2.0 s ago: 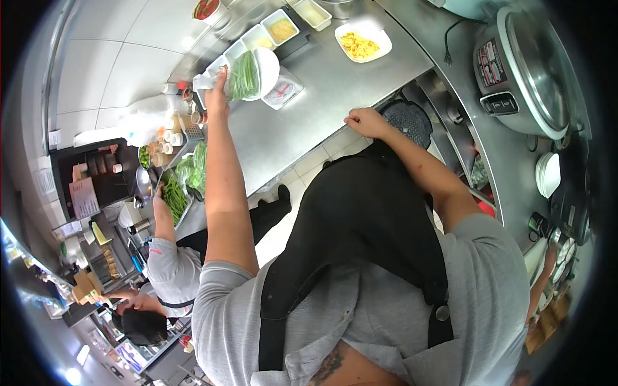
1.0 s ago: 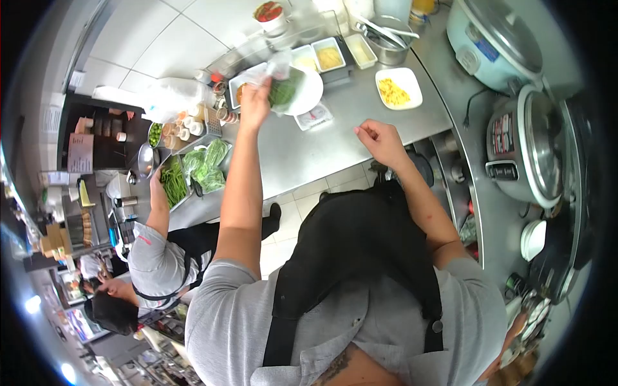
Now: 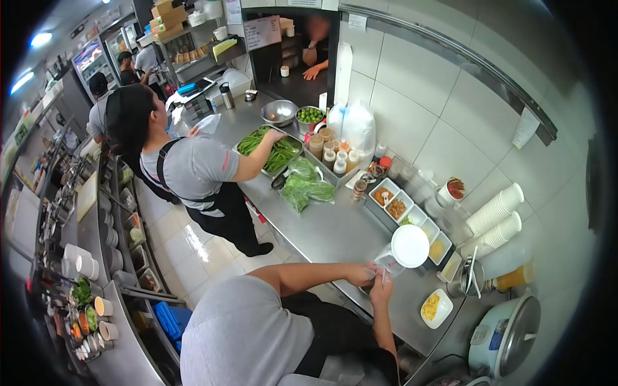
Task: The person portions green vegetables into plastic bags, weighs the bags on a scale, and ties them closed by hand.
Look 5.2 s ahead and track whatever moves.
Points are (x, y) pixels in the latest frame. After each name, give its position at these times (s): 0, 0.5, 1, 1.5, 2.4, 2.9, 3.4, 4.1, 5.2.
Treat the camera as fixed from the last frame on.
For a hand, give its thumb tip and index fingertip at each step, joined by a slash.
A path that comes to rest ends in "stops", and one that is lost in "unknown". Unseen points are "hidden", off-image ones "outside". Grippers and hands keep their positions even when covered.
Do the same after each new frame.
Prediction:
clear plastic bag of green beans: (379, 275) (378, 294) (380, 298) (381, 303) (377, 297) (379, 294) (376, 295) (373, 297) (368, 293)
left hand: (372, 288)/(381, 284) (373, 295)/(377, 292) (378, 300)/(382, 293) (375, 306)/(395, 291) (368, 302)/(372, 292) (365, 302)/(368, 291) (367, 301)/(373, 291) (365, 302)/(372, 294) (376, 289)/(383, 292)
right hand: (378, 270)/(371, 268) (361, 294)/(374, 279) (367, 292)/(379, 285) (370, 291)/(377, 288) (375, 285)/(374, 291) (374, 285)/(374, 290) (375, 286)/(375, 289) (375, 285)/(376, 290) (381, 282)/(387, 281)

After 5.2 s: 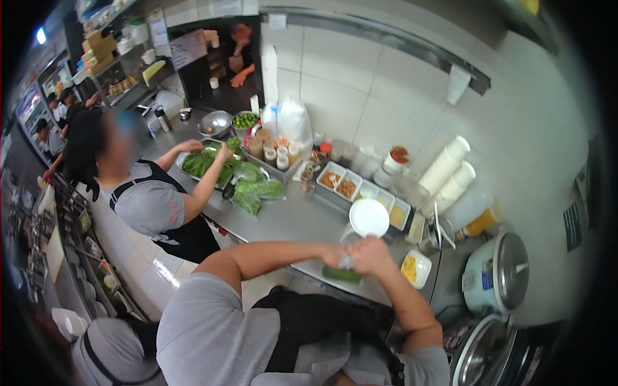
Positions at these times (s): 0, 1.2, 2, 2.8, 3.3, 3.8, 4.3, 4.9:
clear plastic bag of green beans: (342, 271) (358, 239) (321, 284) (328, 281) (323, 278) (329, 282) (341, 263) (338, 265)
left hand: (348, 266)/(355, 267) (356, 223)/(371, 216) (322, 274)/(320, 273) (327, 276)/(326, 279) (326, 271)/(325, 271) (331, 273)/(329, 276) (340, 264)/(339, 266) (334, 267)/(333, 268)
right hand: (350, 257)/(355, 255) (377, 193)/(373, 205) (325, 268)/(326, 274) (337, 277)/(333, 276) (334, 272)/(334, 273) (338, 283)/(338, 281) (346, 272)/(344, 268) (339, 271)/(348, 264)

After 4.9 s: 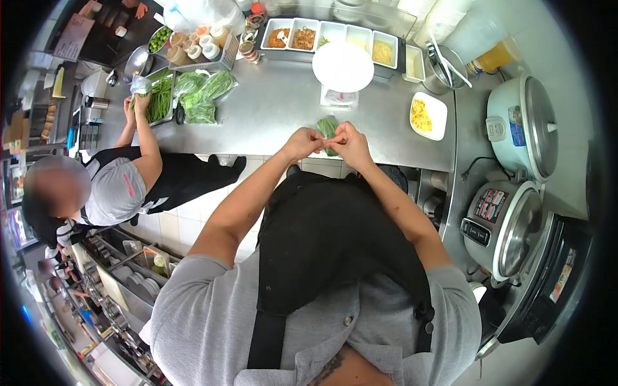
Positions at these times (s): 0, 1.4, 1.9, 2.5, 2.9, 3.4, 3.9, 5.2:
clear plastic bag of green beans: (329, 134) (339, 139) (338, 143) (337, 142) (291, 141) (222, 105) stops
left hand: (323, 141)/(323, 143) (327, 136)/(332, 135) (330, 136)/(333, 136) (335, 136)/(327, 136) (277, 115)/(282, 119) (231, 122)/(229, 127) (245, 125)/(242, 131) (275, 120)/(273, 125)
right hand: (330, 145)/(338, 133) (338, 139)/(336, 134) (337, 143)/(338, 141) (335, 141)/(335, 137) (291, 136)/(291, 128) (314, 154)/(310, 140) (318, 153)/(312, 141) (264, 167)/(263, 177)

